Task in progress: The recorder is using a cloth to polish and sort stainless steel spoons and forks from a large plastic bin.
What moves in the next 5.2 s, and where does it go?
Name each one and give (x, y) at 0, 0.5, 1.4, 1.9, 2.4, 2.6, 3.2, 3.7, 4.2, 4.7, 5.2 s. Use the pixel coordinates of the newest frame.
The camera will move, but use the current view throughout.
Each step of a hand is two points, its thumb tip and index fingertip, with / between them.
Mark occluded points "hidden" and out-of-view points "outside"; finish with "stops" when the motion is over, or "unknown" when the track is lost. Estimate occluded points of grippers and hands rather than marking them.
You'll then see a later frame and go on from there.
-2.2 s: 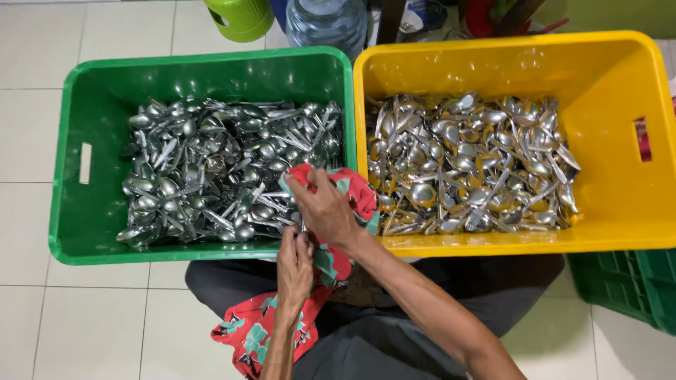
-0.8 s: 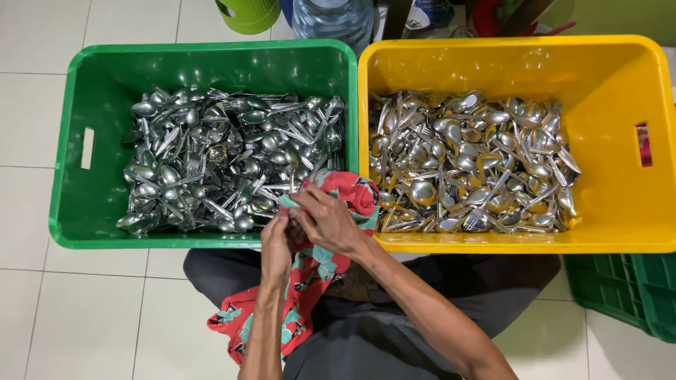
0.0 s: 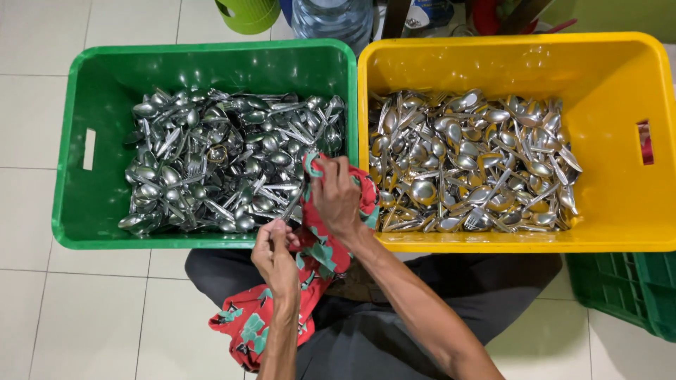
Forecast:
red floral cloth: (314, 269) (313, 262) (314, 256) (329, 256) (330, 258) (328, 258) (314, 258) (307, 271) (302, 271) (305, 271) (310, 264)
steel spoon: (294, 203) (277, 201) (309, 125) (319, 121) (302, 131) (301, 130) (266, 163) (271, 169) (277, 165) (251, 138) (300, 180)
left hand: (278, 223)/(284, 219) (238, 211)/(244, 218) (295, 151)/(309, 154) (302, 195)/(300, 173) (321, 194)/(301, 183) (319, 198)/(308, 190) (222, 137)/(223, 142) (256, 137)/(254, 149) (249, 126)/(256, 136) (258, 164)/(278, 163) (288, 200)/(305, 211)
right hand: (318, 172)/(317, 162) (345, 148)/(340, 157) (324, 158)/(313, 174) (331, 153)/(313, 161) (328, 162)/(319, 182) (329, 162)/(317, 179) (344, 153)/(328, 156) (293, 202)/(304, 210) (308, 201)/(312, 215) (325, 206)/(311, 203) (308, 153)/(309, 149)

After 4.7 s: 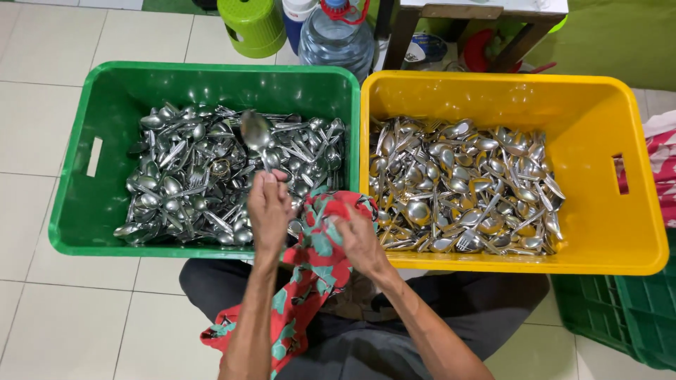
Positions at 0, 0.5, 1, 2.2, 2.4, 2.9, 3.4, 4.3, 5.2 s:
red floral cloth: (309, 283) (314, 277) (320, 279) (304, 283) (307, 284) (299, 292) (302, 267) (312, 277) (320, 279)
steel spoon: (263, 153) (308, 195) (312, 185) (274, 213) (271, 212) (239, 199) (434, 134) hidden hidden
left hand: (268, 178)/(287, 178) (296, 213)/(311, 225) (300, 215)/(311, 223) (250, 162)/(271, 159) (237, 169)/(267, 169) (179, 173)/(204, 166) (421, 137)/(408, 115) (209, 180)/(190, 179) (259, 183)/(263, 182)
right hand: (331, 219)/(318, 216) (316, 169)/(318, 166) (310, 199)/(304, 188) (294, 241)/(296, 258) (310, 209)/(298, 189) (280, 233)/(283, 215) (304, 223)/(310, 207) (295, 233)/(299, 214) (295, 175)/(294, 166)

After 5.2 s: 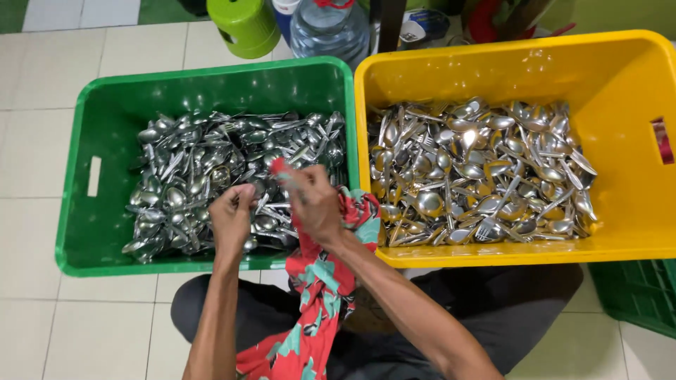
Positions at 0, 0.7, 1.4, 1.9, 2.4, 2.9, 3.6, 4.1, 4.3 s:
red floral cloth: (319, 290) (320, 268) (323, 265) (322, 266) (322, 251) (314, 255) (316, 245) (322, 235) (320, 242)
steel fork: (266, 185) (280, 165) (248, 169) (235, 170) (292, 115) (230, 144) (275, 167) (259, 155) (265, 154)
left hand: (251, 190)/(255, 188) (255, 187)/(259, 185) (245, 176)/(245, 177) (222, 144)/(228, 158) (303, 186)/(297, 198) (245, 151)/(268, 158) (268, 177)/(279, 191) (251, 172)/(267, 176) (261, 171)/(274, 173)
right hand: (286, 180)/(285, 171) (298, 171)/(290, 167) (272, 178)/(268, 164) (270, 204)/(279, 203) (305, 159)/(308, 166) (275, 189)/(279, 190) (281, 157)/(275, 144) (314, 132)/(314, 120) (291, 151)/(285, 144)

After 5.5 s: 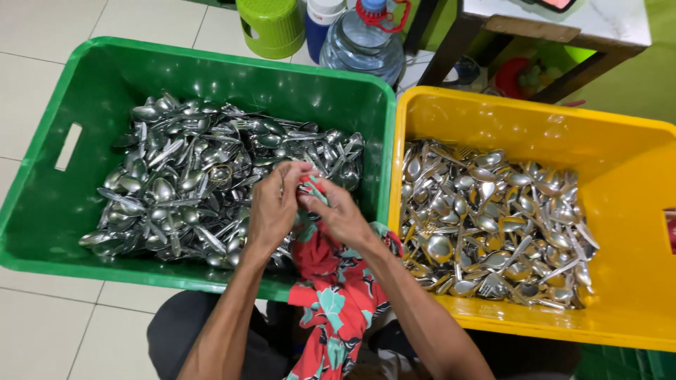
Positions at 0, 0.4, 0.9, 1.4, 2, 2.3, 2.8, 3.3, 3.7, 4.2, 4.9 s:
red floral cloth: (333, 290) (337, 291) (339, 293) (334, 288) (335, 278) (335, 277) (337, 288) (335, 298) (332, 308) (326, 312) (330, 303)
steel fork: (301, 185) (255, 181) (318, 139) (239, 150) (312, 185) (314, 183) (308, 181) (301, 130) hidden hidden hidden
left hand: (297, 170)/(312, 170) (224, 138)/(247, 138) (331, 208)/(332, 201) (236, 163)/(260, 159) (292, 194)/(302, 200) (299, 198)/(311, 201) (309, 169)/(302, 164) (266, 146)/(265, 116) (255, 146)/(249, 131) (250, 204)/(253, 201) (283, 161)/(286, 156)
right hand: (299, 199)/(296, 191) (289, 220)/(290, 221) (327, 178)/(326, 178) (311, 191)/(313, 198) (345, 161)/(341, 149) (345, 159)/(342, 155) (306, 193)/(317, 211) (294, 205)/(298, 220) (300, 236)/(313, 237) (305, 242)/(306, 231) (306, 244)/(307, 233)

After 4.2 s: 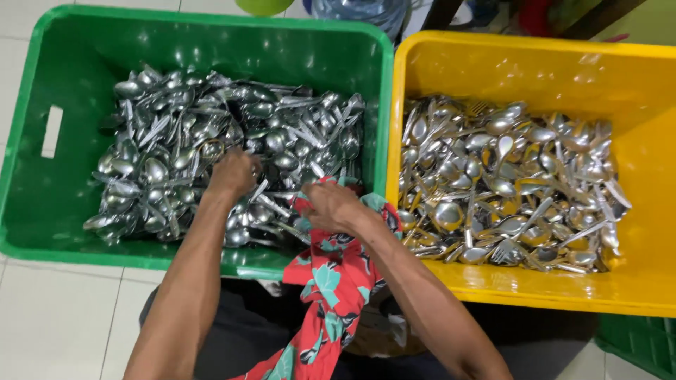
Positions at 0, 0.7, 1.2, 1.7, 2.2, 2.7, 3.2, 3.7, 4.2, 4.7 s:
red floral cloth: (333, 283) (337, 274) (337, 270) (335, 250) (334, 252) (331, 260) (337, 257) (334, 265) (337, 258) (342, 254)
short steel soup spoon: hidden (273, 119) (257, 142) (289, 115) (300, 102) (309, 133) (318, 144) (319, 134) (318, 148) (305, 158)
left hand: (253, 176)/(256, 172) (278, 129)/(281, 123) (274, 160)/(266, 149) (276, 156)/(292, 161) (295, 149)/(309, 157) (287, 152)/(294, 160) (299, 164)/(306, 178) (292, 155)/(302, 169) (296, 166)/(298, 184) (278, 150)/(277, 176)
right hand: (307, 214)/(309, 202) (308, 216)/(310, 204) (300, 189)/(301, 181) (329, 141)/(325, 131) (332, 138)/(322, 142) (305, 152)/(305, 136) (338, 134)/(338, 124) (315, 153)/(307, 149) (346, 130)/(347, 126) (334, 154)/(333, 141)

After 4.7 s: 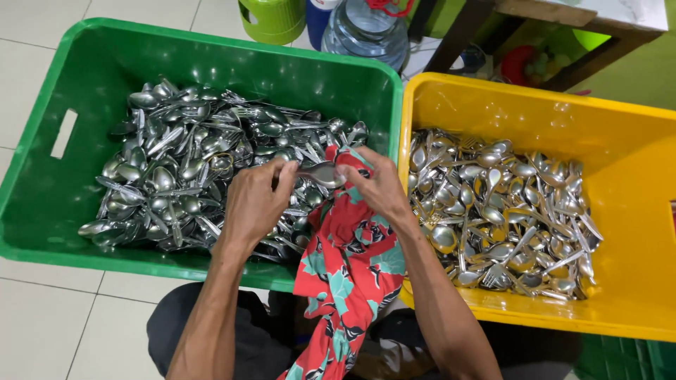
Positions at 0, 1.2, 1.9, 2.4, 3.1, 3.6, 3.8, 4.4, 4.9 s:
red floral cloth: (343, 269) (341, 273) (339, 283) (341, 275) (341, 280) (338, 280) (344, 274) (344, 271) (341, 277)
short steel soup spoon: (317, 174) (331, 167) (308, 178) (289, 184) (317, 126) (320, 157) (328, 176) (336, 172) (317, 186)
left hand: (293, 166)/(288, 190) (302, 188)/(310, 178) (293, 185)/(300, 182) (271, 169)/(276, 173) (331, 178)/(322, 167) (305, 170)/(330, 180) (322, 187)/(326, 212) (329, 192)/(325, 156) (307, 156)/(323, 141)
right hand: (340, 173)/(339, 162) (362, 159)/(361, 141) (323, 184)/(307, 170) (323, 196)/(318, 190) (327, 165)/(337, 178) (328, 185)/(317, 166) (347, 166)/(337, 154) (348, 158)/(348, 165) (341, 169)/(334, 160)

